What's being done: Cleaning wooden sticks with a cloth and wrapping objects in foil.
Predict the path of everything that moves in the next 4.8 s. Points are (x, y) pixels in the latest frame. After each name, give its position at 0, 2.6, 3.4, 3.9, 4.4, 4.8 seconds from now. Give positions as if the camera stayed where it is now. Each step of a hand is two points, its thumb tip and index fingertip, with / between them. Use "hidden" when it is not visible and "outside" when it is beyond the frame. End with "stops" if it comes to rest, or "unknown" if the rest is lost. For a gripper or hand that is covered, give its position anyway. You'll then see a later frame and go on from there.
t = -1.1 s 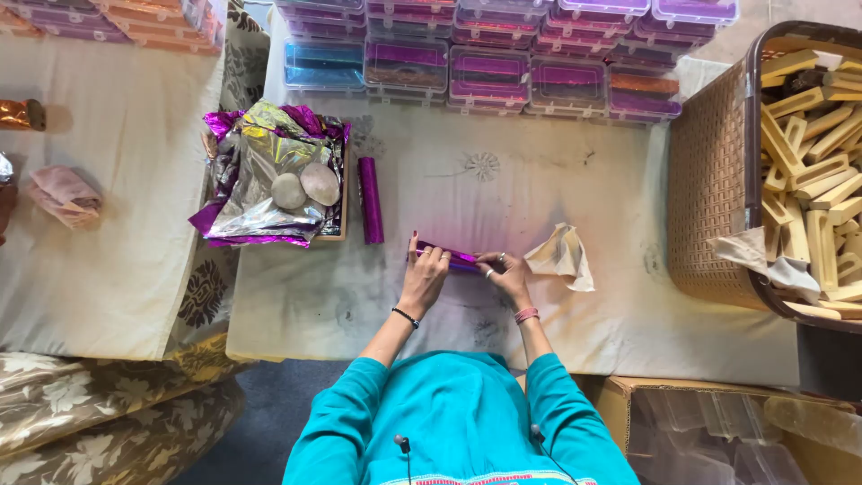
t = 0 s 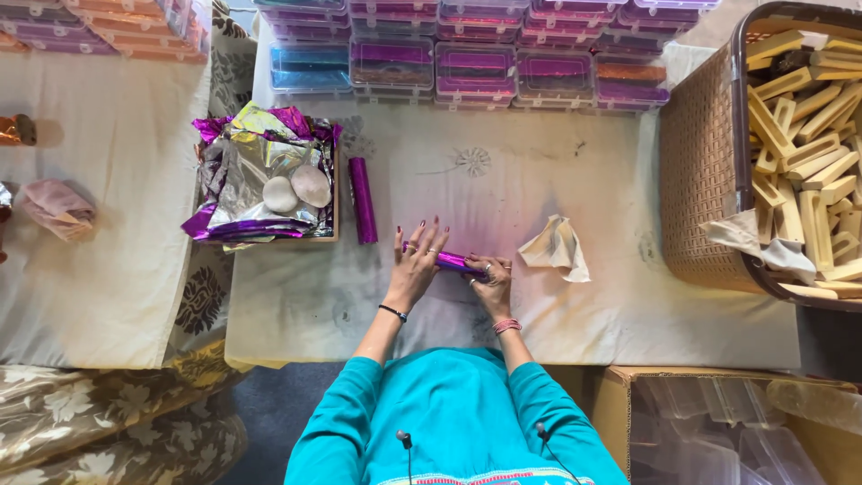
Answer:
purple foil-wrapped roll: (447, 260) (416, 209) (392, 187) (385, 182) (384, 189) (384, 189)
clear plastic hinged box: hidden hidden (762, 392) (531, 240) (473, 223) (488, 240)
left hand: (436, 267)/(446, 232) (414, 221)/(417, 219) (401, 194)/(387, 198) (386, 200)/(380, 194) (487, 251)/(433, 200) (470, 242)/(454, 211)

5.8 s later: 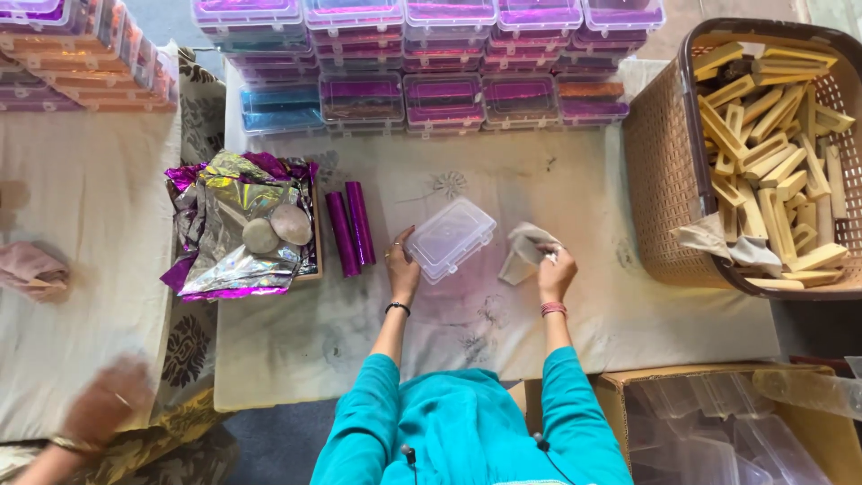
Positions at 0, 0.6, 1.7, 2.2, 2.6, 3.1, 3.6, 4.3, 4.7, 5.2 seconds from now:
cream wiping cloth: (528, 251) (475, 224) (447, 230) (441, 263) (479, 256) (484, 203) (477, 212) (554, 233) (437, 259) (446, 262)
left hand: (420, 248)/(411, 227) (417, 257)/(412, 232) (420, 258)/(413, 236) (417, 259)/(413, 235) (421, 247)/(419, 236) (430, 228)/(446, 224) (425, 226)/(439, 220) (394, 219)/(409, 214) (404, 224)/(419, 221) (400, 220)/(417, 224)
right hand: (547, 257)/(539, 244) (447, 250)/(448, 227) (431, 254)/(425, 241) (457, 291)/(441, 266) (501, 273)/(497, 253) (476, 228)/(487, 198) (473, 232)/(480, 199) (566, 246)/(581, 227) (437, 283)/(430, 263) (443, 280)/(430, 251)

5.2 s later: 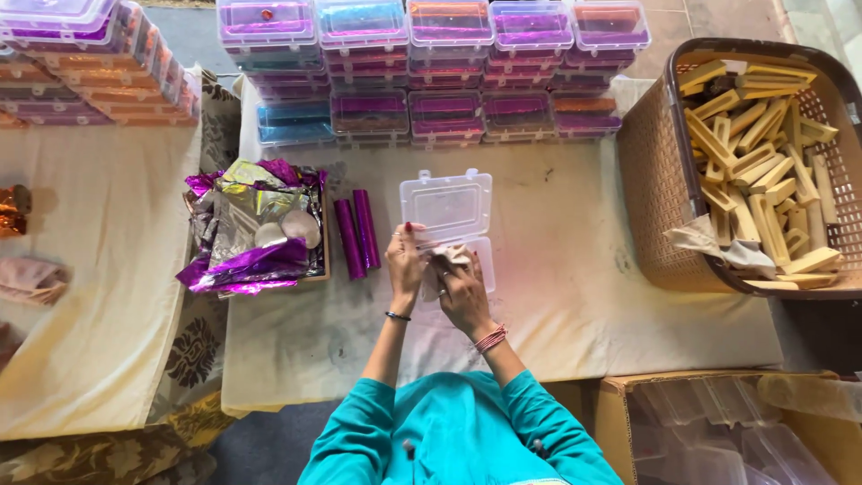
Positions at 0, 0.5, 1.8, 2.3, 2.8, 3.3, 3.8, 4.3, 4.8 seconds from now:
clear plastic hinged box: (448, 236) (433, 226) (467, 254) (464, 251) (463, 247) (459, 249) (444, 246) (458, 246) (458, 251)
cream wiping cloth: (451, 259) (447, 264) (488, 278) (488, 269) (474, 261) (489, 253) (475, 246) (453, 271) (514, 219)
left hand: (407, 226)/(423, 230) (399, 230)/(410, 223) (412, 233)/(444, 230) (413, 245)/(442, 238) (412, 253)/(439, 243) (428, 239)/(459, 243) (413, 233)/(438, 256) (404, 238)/(443, 237) (415, 238)/(439, 232)
right hand: (447, 285)/(436, 257) (431, 285)/(431, 278) (434, 292)/(443, 271) (436, 264)/(446, 225) (460, 273)/(483, 256) (473, 256)/(478, 248) (472, 254)/(476, 242) (442, 296)/(436, 278) (504, 241)/(511, 220)

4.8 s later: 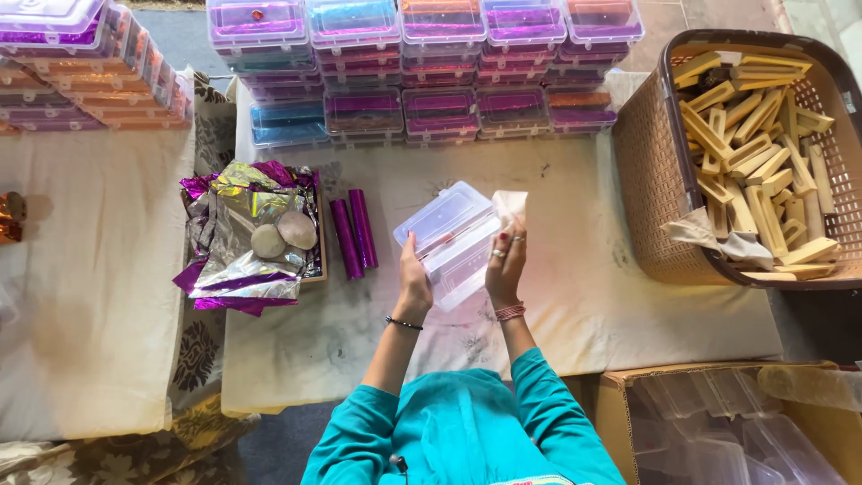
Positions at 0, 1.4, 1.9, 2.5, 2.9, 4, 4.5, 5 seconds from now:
clear plastic hinged box: (454, 245) (448, 234) (473, 244) (484, 248) (463, 251) (472, 230) (444, 225) (443, 232)
cream wiping cloth: (509, 212) (502, 232) (472, 227) (467, 197) (474, 217) (473, 250) (450, 253) (479, 249)
left hand: (410, 233)/(434, 226) (404, 236)/(428, 223) (431, 241)/(453, 250) (445, 246)/(459, 237) (421, 234)/(441, 234) (457, 242)/(436, 218) (399, 227)/(426, 219) (416, 229)/(436, 228)
right hand: (500, 234)/(506, 213) (490, 246)/(495, 226) (462, 252)/(448, 228) (460, 227)/(451, 197) (469, 241)/(464, 219) (471, 260)/(475, 249) (456, 280)/(451, 247) (468, 263)/(474, 245)

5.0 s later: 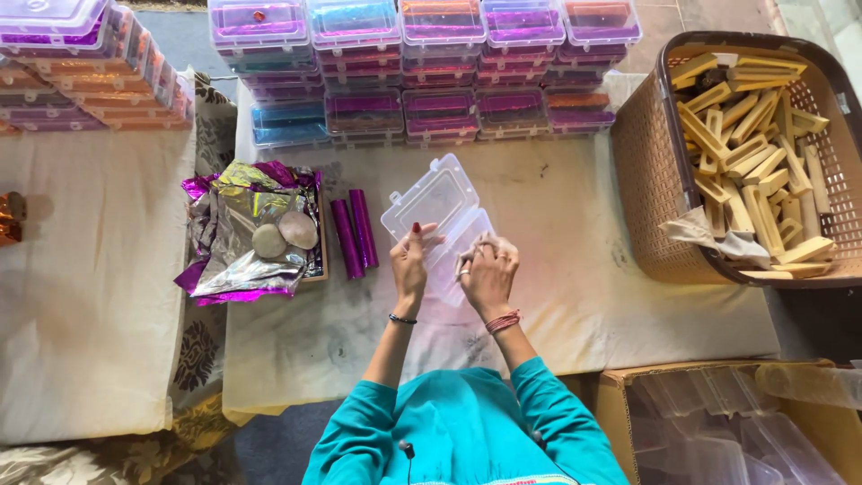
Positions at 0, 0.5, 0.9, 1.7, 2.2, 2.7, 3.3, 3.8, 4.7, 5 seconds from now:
purple foil-wrapped roll: (364, 229) (364, 229) (364, 229) (380, 236) (401, 246) (451, 267) (469, 260) (448, 298) stops
clear plastic hinged box: (442, 232) (434, 255) (445, 250) stops
cream wiping cloth: (478, 249) (473, 276) (557, 270) (541, 270) stops
left hand: (415, 229)/(435, 229) (404, 240)/(419, 242) (398, 234)/(379, 218) (390, 251)/(370, 245) (409, 264)/(405, 249) (433, 278)/(439, 257) (441, 293)/(396, 254) (433, 320)/(406, 271) (386, 270)/(360, 249) (365, 257)/(335, 237)
right hand: (467, 263)/(473, 246) (495, 267)/(486, 265) (556, 279)/(561, 266) (438, 315)/(437, 304) (447, 290)/(442, 289) (501, 243)/(466, 258) (484, 264)/(483, 257) (467, 296)/(463, 285) (468, 298)/(463, 281) (493, 280)/(491, 268)

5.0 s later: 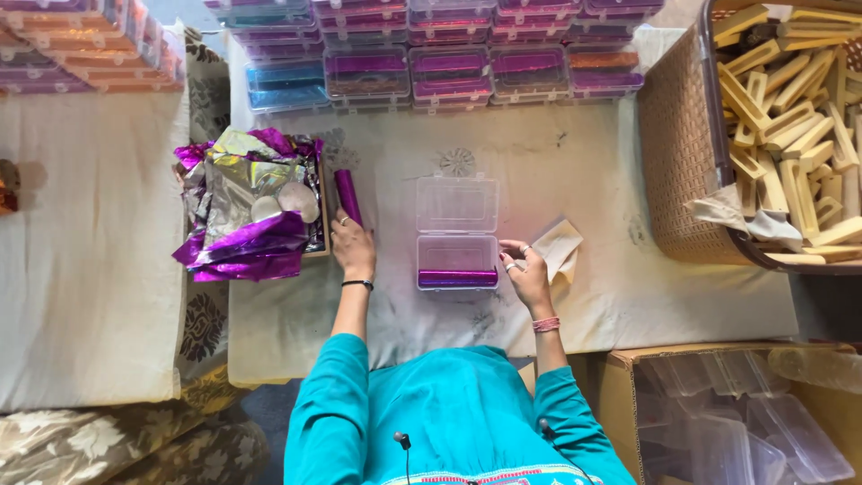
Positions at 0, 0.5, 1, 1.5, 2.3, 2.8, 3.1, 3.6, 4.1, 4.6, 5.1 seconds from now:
purple foil-wrapped roll: (349, 209) (399, 242) (463, 276) (464, 260) (455, 259) stops
left hand: (369, 230)/(337, 209) (404, 265)/(401, 249) (434, 289)/(444, 269) (433, 280)/(413, 231) (431, 292)/(413, 254) (431, 290)/(409, 251) (432, 290)/(424, 244) (434, 289)/(432, 257) (439, 292)/(431, 250) stops
right hand: (502, 256)/(501, 243) (467, 275)/(461, 266) (500, 232)/(464, 264) (482, 263)/(480, 254) (470, 256)/(465, 249) (466, 260)/(462, 250) (464, 261)/(462, 251) (473, 266)/(468, 253) (474, 256)/(466, 248) (477, 259)/(472, 248) (489, 241)/(490, 232)

